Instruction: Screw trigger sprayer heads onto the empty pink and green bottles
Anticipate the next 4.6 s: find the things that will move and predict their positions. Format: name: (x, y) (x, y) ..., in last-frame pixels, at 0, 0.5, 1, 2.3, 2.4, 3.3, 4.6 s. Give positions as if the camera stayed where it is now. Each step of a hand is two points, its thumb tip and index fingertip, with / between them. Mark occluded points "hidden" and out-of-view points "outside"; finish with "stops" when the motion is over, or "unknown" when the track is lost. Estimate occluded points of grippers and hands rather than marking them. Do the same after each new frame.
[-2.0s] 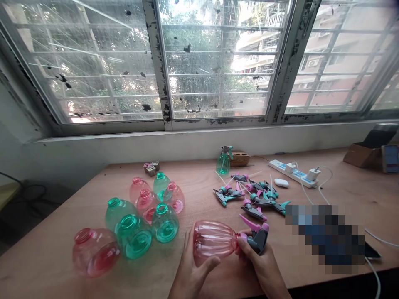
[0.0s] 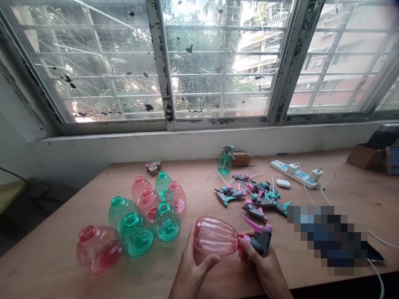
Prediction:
left hand: (215, 254)/(197, 221) (215, 253)/(197, 221) (215, 252)/(200, 223) (216, 253)/(198, 222) (215, 251)/(200, 223) (215, 252)/(201, 222) (208, 243)/(205, 226)

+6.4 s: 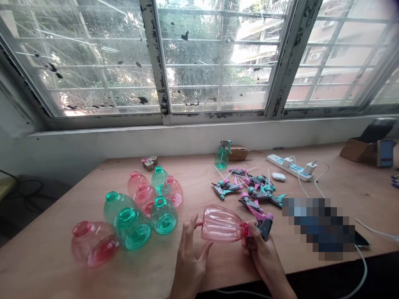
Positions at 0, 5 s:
pink ribbed bottle: (222, 224) (208, 161)
pink and grey trigger sprayer head: (263, 226) (207, 144)
green ribbed bottle: (163, 216) (207, 224)
left hand: (209, 242)/(196, 216) (216, 229)/(201, 207)
right hand: (248, 224)/(246, 232) (208, 216)/(208, 201)

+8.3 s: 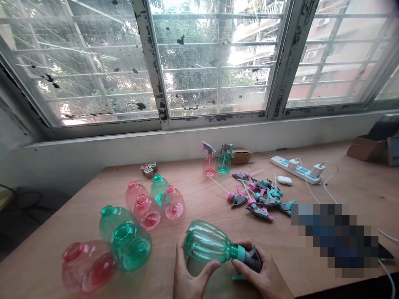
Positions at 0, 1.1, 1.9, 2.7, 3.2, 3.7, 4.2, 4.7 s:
right hand: (235, 261)/(233, 251) (236, 258)/(236, 250) (237, 260)/(236, 250) (238, 256)/(236, 248) (240, 255)/(239, 244) (240, 253)/(238, 245) (238, 256)/(238, 248) (238, 256)/(238, 248)

